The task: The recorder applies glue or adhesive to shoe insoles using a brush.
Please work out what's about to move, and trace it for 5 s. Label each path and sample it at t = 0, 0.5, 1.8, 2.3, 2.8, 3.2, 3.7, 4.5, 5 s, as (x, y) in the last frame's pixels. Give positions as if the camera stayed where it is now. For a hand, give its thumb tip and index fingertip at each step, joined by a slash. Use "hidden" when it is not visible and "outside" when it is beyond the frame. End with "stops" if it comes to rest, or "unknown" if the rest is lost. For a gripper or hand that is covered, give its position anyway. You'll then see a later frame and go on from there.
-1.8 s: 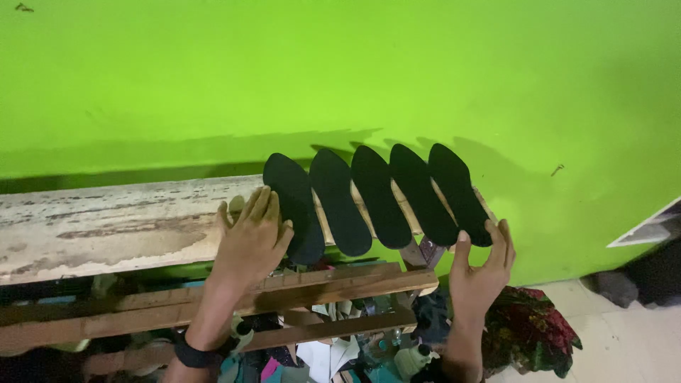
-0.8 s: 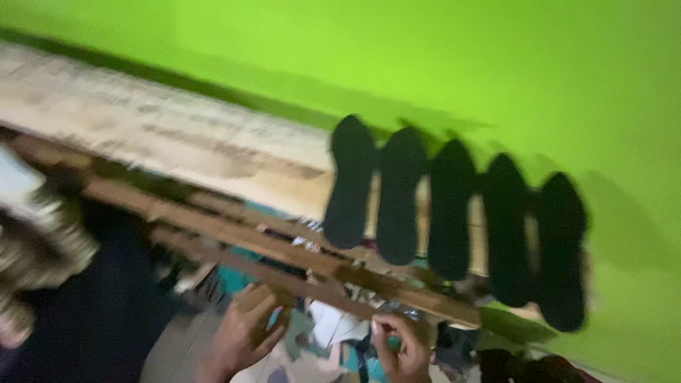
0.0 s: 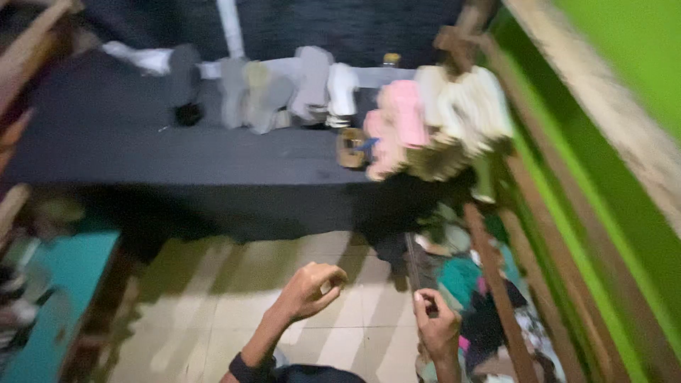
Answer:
dark gray insole: (184, 77) (184, 77) (147, 42) (146, 50) (159, 68) (223, 118) (292, 157) (295, 164) (296, 163)
blue-handled glue brush: (365, 145) (365, 145) (365, 145) (365, 145) (365, 145) (365, 145) (365, 145) (378, 156) (378, 149)
left hand: (339, 289)/(341, 280) (178, 283)/(179, 278) (142, 81)/(145, 78) (134, 71)/(140, 74) (129, 74)/(138, 74) (189, 119)/(201, 117) (263, 149)/(265, 143) (273, 174)/(269, 156) (274, 174)/(269, 155)
right hand: (417, 298)/(421, 296) (264, 227)/(269, 222) (137, 75)/(152, 55) (137, 73)/(159, 68) (172, 76)/(181, 73) (250, 104)/(261, 101) (326, 163)/(331, 161) (375, 138)/(382, 141) (373, 128)/(381, 133)

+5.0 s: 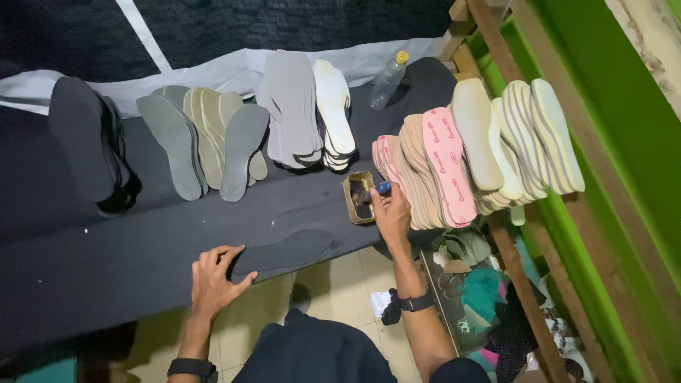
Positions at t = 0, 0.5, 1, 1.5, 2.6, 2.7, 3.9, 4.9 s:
blue-handled glue brush: (375, 191) (381, 188) (394, 197) (315, 235) (301, 241) (318, 234) (306, 226) (298, 228)
right hand: (372, 190)/(382, 191) (379, 184)/(390, 181) (389, 193)/(397, 191) (303, 234)/(306, 226) (279, 247)/(285, 245) (296, 240)/(303, 241) (294, 234)/(302, 236) (280, 240)/(286, 237)

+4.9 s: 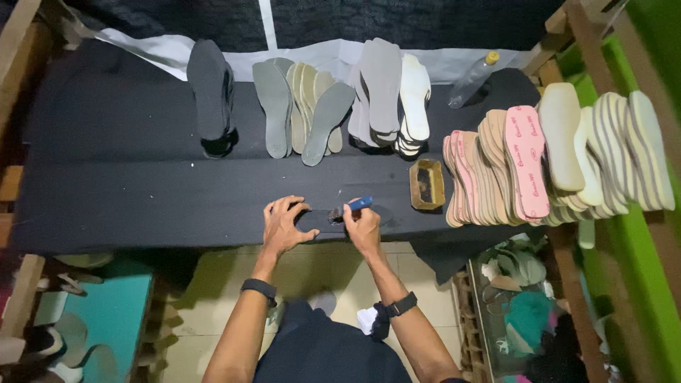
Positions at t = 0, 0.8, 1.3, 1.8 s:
blue-handled glue brush: (352, 207) (387, 198) (376, 201) (375, 206)
right hand: (346, 206)/(350, 206) (381, 196)/(388, 201) (375, 197)/(378, 200) (373, 202)/(378, 203)

